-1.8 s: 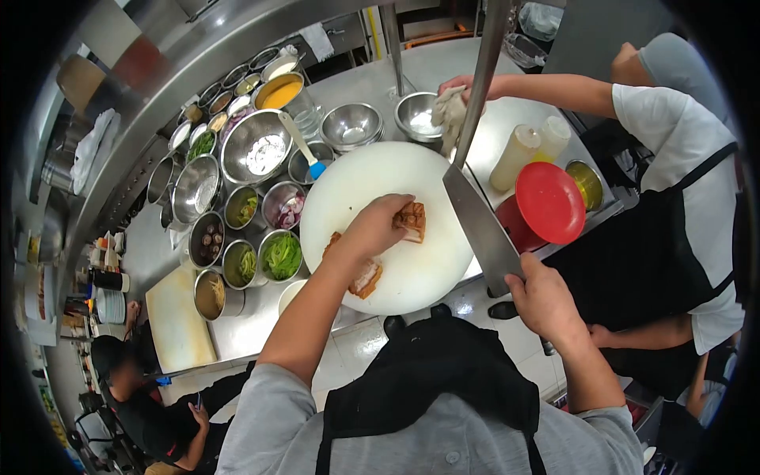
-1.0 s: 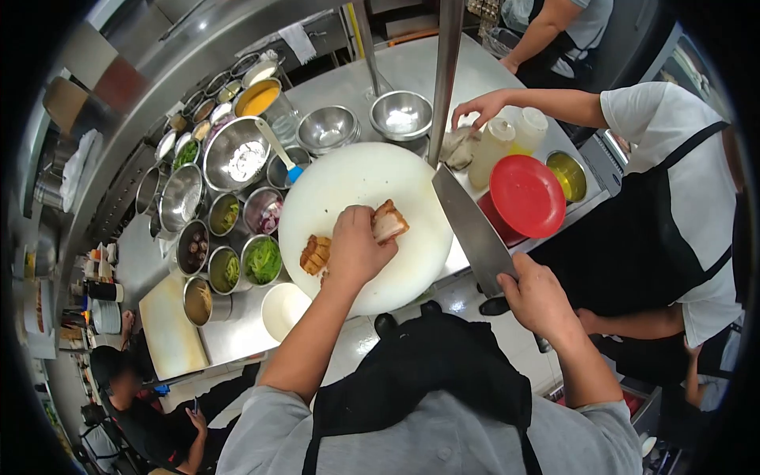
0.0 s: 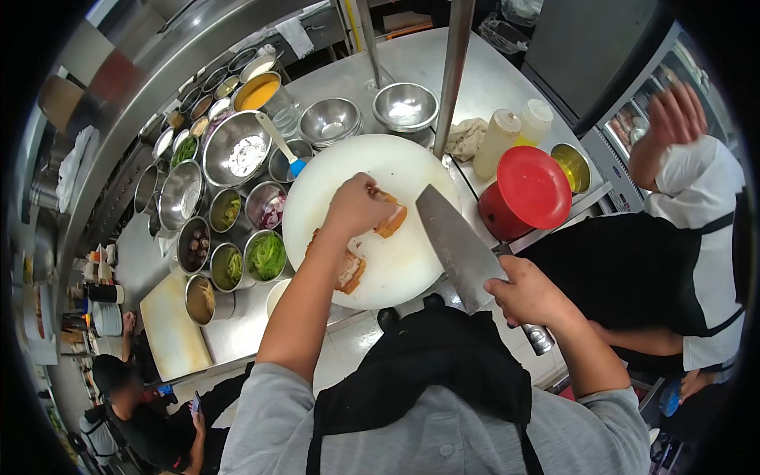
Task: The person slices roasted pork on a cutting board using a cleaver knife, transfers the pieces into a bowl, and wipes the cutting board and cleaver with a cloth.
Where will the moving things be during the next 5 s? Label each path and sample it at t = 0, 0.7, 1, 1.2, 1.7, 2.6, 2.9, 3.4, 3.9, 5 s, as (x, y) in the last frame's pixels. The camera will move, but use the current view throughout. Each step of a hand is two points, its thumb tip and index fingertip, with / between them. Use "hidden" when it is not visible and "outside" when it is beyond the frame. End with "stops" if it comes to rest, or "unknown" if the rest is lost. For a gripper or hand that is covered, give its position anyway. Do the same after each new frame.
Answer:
steel cleaver: (458, 249) (429, 250) (401, 230) (386, 214) (378, 213) (462, 216) (464, 225) (438, 254) (425, 258) (413, 261)
roasted pork chunk: (388, 214) (371, 208) (365, 205) (360, 204) (346, 205) (378, 209) (389, 188) stops
left hand: (391, 212)/(370, 191) (381, 205)/(354, 184) (379, 211)/(355, 189) (373, 209)/(348, 186) (358, 204)/(332, 192) (381, 224)/(362, 197) (397, 216)/(374, 192) (412, 276)/(391, 250) (412, 268)/(396, 250) (403, 273)/(390, 255)
right hand: (487, 282)/(496, 285) (459, 278)/(476, 281) (421, 250)/(434, 252) (405, 234)/(417, 238) (392, 242)/(402, 244) (488, 252)/(501, 250) (498, 264)/(511, 259) (484, 287)/(492, 278) (480, 294)/(479, 282) (463, 300)/(464, 288)

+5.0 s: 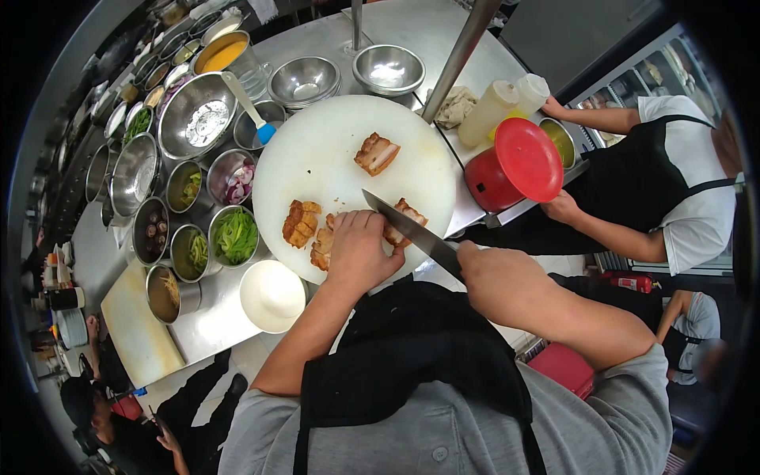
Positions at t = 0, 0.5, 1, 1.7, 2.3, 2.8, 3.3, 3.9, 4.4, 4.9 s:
steel cleaver: (416, 235) (404, 216) (440, 219) (426, 216) (438, 162) (422, 158) (394, 143) (419, 152) (421, 168) (425, 165)
roasted pork chunk: (376, 154) (376, 154) (376, 154) (376, 154) (377, 153) (395, 168) (395, 163) stops
left hand: (397, 248)/(382, 228) (394, 252)/(377, 227) (419, 238)/(390, 208) (414, 231)/(397, 212) (377, 174)/(348, 150) (402, 179)/(384, 158) (402, 178)/(384, 156) (399, 183)/(376, 160) (401, 180)/(381, 166) (396, 190)/(376, 166)
right hand: (474, 277)/(473, 263) (464, 265)/(466, 252) (501, 267)/(498, 252) (478, 255)/(476, 243) (497, 214)/(497, 205) (487, 198)/(482, 186) (446, 178)/(445, 169) (479, 191)/(478, 182) (477, 207)/(474, 196) (492, 207)/(488, 195)

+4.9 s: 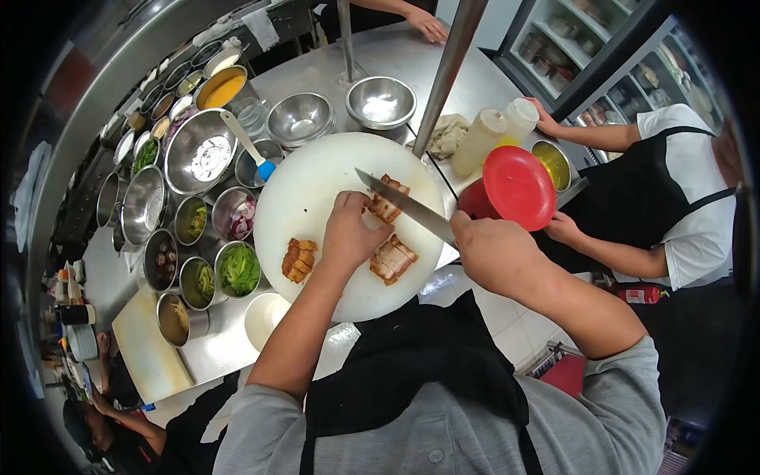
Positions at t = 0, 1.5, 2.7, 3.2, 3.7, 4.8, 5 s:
steel cleaver: (408, 207) (374, 186) (386, 172) (389, 174) (323, 154) (305, 167) (305, 167)
left hand: (386, 228)/(367, 205) (385, 222)/(367, 205) (403, 203)/(379, 191) (404, 201)/(377, 192) (319, 235)/(280, 210) (389, 228)/(365, 196) (376, 262)/(349, 236)
right hand: (475, 244)/(471, 232) (432, 220)/(430, 208) (442, 204)/(439, 197) (442, 208)/(440, 201) (395, 169)/(391, 158) (422, 200)/(406, 190) (438, 233)/(423, 222)

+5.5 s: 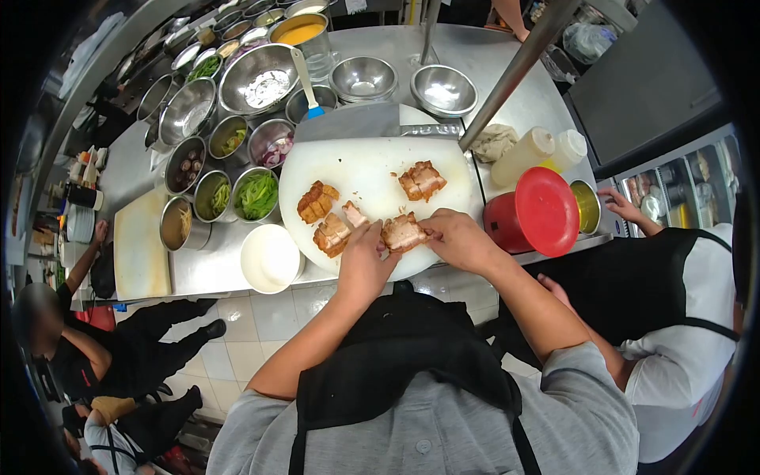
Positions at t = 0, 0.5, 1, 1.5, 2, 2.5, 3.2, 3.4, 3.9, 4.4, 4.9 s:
pale roasted pork slab: (404, 233) (404, 216) (420, 170) (419, 171) (419, 171) (419, 171) hidden hidden hidden hidden hidden
browned roasted pork slab: (332, 235) (332, 235) (332, 235) (332, 235) (323, 235) (325, 233) (411, 154) (416, 154) (422, 159) (410, 159) (410, 159)
left hand: (394, 256)/(377, 222) (398, 235)/(382, 204) (412, 193)/(393, 163) (317, 223)/(303, 198) (323, 259)/(304, 235) (332, 255)/(313, 230) (409, 175)/(395, 154) (409, 183)/(395, 157) (412, 190)/(397, 159) (405, 194)/(384, 162) (307, 227)/(292, 211)
right hand: (432, 239)/(421, 227) (432, 226)/(423, 208) (446, 182)/(437, 168) (402, 225)/(392, 208) (363, 226)/(365, 215) (361, 237)/(352, 217) (437, 169)/(435, 147) (437, 174)/(433, 150) (443, 179)/(435, 150) (446, 179)/(447, 147) (348, 193)/(339, 179)

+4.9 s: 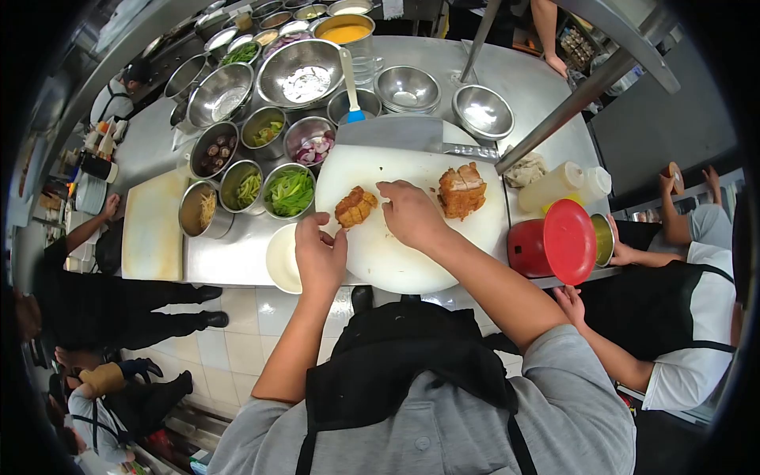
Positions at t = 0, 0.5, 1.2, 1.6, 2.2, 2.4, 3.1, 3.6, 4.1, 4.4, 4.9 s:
golden crispy-skin pork piece: (355, 207) (407, 179) (465, 179) (462, 183) (325, 236) (296, 255) (290, 236) (292, 253) (284, 255) (294, 254) (231, 324)
white paper bowl: (289, 258) (289, 258) (289, 258) (289, 258) (289, 258) (289, 258) (289, 258) (290, 253) (291, 253) (293, 252) (231, 325)
left hand: (345, 232)/(332, 214) (394, 195)/(384, 180) (451, 200)/(441, 170) (451, 218)/(439, 167) (326, 280)/(286, 228) (302, 290)/(270, 244) (307, 277)/(307, 244) (274, 263)/(266, 246) (268, 262)/(268, 284) (271, 267)/(279, 285) (219, 350)/(238, 354)
right hand: (390, 203)/(382, 188) (429, 186)/(425, 173) (486, 197)/(485, 158) (478, 208)/(485, 160) (335, 259)/(324, 199) (300, 277)/(292, 220) (302, 258)/(296, 235) (308, 246)/(302, 239) (299, 261)/(298, 248) (327, 283)/(336, 261) (330, 331)/(331, 310)

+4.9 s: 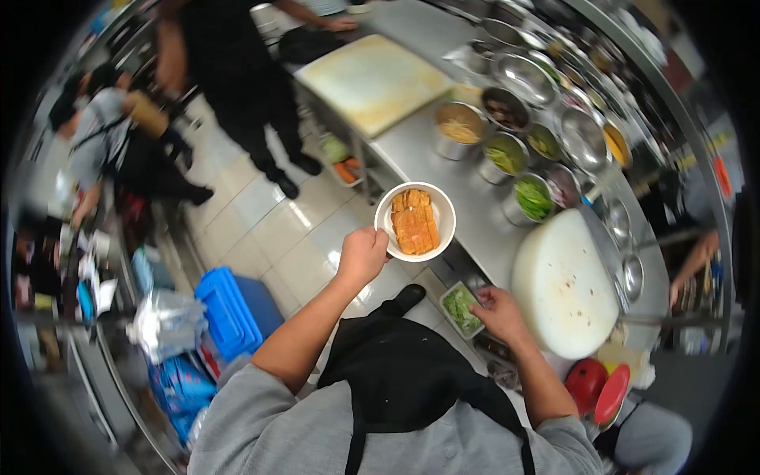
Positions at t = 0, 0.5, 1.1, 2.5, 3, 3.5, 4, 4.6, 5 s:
steel cleaver: (603, 249) (603, 249) (603, 249) (603, 249) (603, 249) (603, 249) (603, 249) (626, 272) (606, 369)
golden crispy-skin pork piece: (414, 222) (214, 249) (116, 236) hidden hidden hidden hidden hidden hidden
white paper bowl: (414, 222) (213, 245) (114, 236) hidden hidden hidden hidden hidden hidden
beige wiping cloth: (618, 334) (618, 334) (618, 334) (618, 334) (618, 334) (628, 333) (617, 329) (565, 216) (581, 300)
left hand: (381, 227)/(384, 247) (197, 267)/(210, 274) (116, 245)/(123, 243) (375, 300)/(372, 286) (465, 289)/(470, 280) (553, 276)/(559, 275) (628, 297)/(634, 338) (566, 238)/(569, 228) (570, 299)/(584, 290)
right hand: (472, 308)/(481, 295) (401, 327)/(414, 313) (295, 260)/(309, 247) (452, 357)/(459, 352) (617, 326)/(617, 323) (639, 334)/(635, 338) (647, 343)/(653, 338) (617, 312)/(621, 303) (581, 398)/(570, 405)

